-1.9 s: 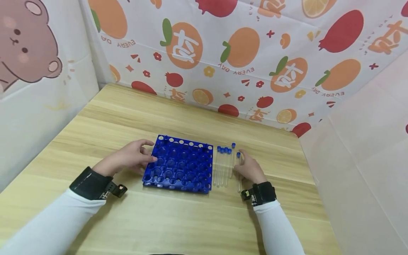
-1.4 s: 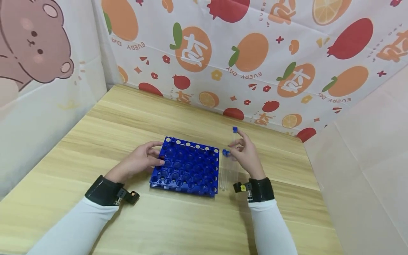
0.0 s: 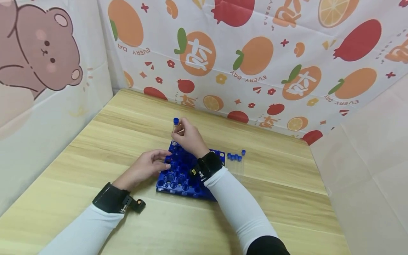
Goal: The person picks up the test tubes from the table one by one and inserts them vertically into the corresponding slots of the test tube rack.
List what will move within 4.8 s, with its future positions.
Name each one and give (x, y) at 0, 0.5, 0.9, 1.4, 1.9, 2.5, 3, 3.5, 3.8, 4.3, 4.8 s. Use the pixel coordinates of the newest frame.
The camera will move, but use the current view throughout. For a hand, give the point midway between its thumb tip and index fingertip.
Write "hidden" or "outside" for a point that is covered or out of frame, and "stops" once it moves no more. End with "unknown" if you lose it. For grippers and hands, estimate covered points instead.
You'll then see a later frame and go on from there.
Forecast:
right hand: (162, 131) (160, 132) (161, 131) (205, 131) (243, 146) (239, 158) (239, 160) stops

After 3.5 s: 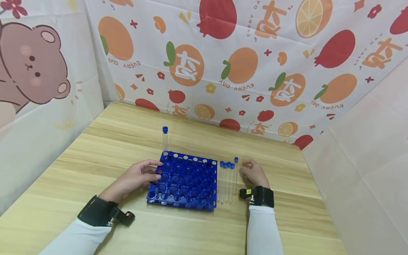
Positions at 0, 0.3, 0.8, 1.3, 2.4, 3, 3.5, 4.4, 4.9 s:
clear test tube with blue cap: (235, 177) (235, 177) (235, 177) (236, 176) (236, 177) (241, 162) (227, 139) (178, 141) (176, 143)
right hand: (230, 166) (229, 166) (229, 167) (228, 166) (227, 166) (235, 152) (214, 130) (166, 136) (163, 142)

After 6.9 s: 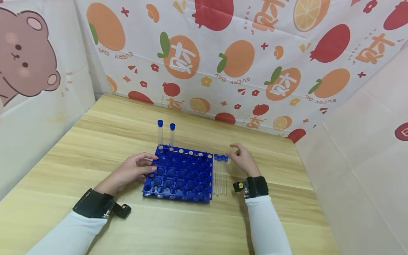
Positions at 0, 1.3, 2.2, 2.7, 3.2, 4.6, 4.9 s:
clear test tube with blue cap: (226, 176) (226, 177) (230, 172) (235, 161) (236, 159) (182, 137) (176, 137)
right hand: (217, 149) (215, 161) (224, 156) (229, 150) (229, 147) (179, 128) (173, 130)

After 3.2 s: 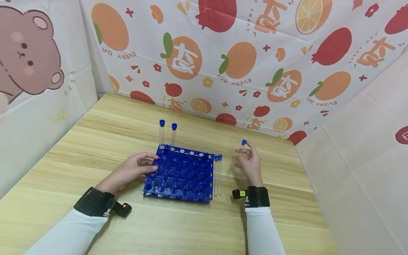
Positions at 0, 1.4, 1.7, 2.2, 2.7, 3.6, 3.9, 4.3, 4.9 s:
clear test tube with blue cap: (238, 159) (192, 136) (186, 136) (186, 137) (186, 137) (183, 140) stops
right hand: (230, 147) (181, 128) (175, 130) (175, 131) (175, 130) (171, 136) (171, 139) stops

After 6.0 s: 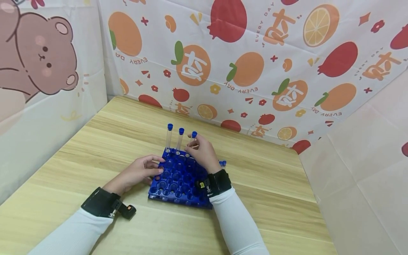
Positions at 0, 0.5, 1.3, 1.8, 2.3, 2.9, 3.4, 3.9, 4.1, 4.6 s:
clear test tube with blue cap: (224, 167) (224, 167) (224, 167) (224, 167) (224, 167) (224, 167) (224, 167) (224, 167) (224, 167) (228, 183)
right hand: (175, 143) (174, 143) (173, 143) (173, 142) (178, 143) (213, 150) (218, 162) (215, 166) stops

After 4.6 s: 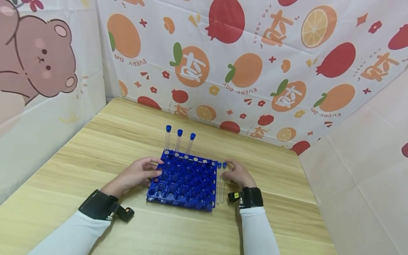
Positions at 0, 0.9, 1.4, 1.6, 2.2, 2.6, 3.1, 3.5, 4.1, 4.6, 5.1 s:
clear test tube with blue cap: (223, 183) (227, 181) (230, 177) (231, 174) (243, 163) (240, 163) (239, 161) (228, 151) (195, 146) (192, 147) (191, 144)
right hand: (212, 168) (217, 168) (221, 164) (223, 161) (228, 155) (226, 158) (226, 156) (223, 143) (196, 138) (190, 143) (188, 143)

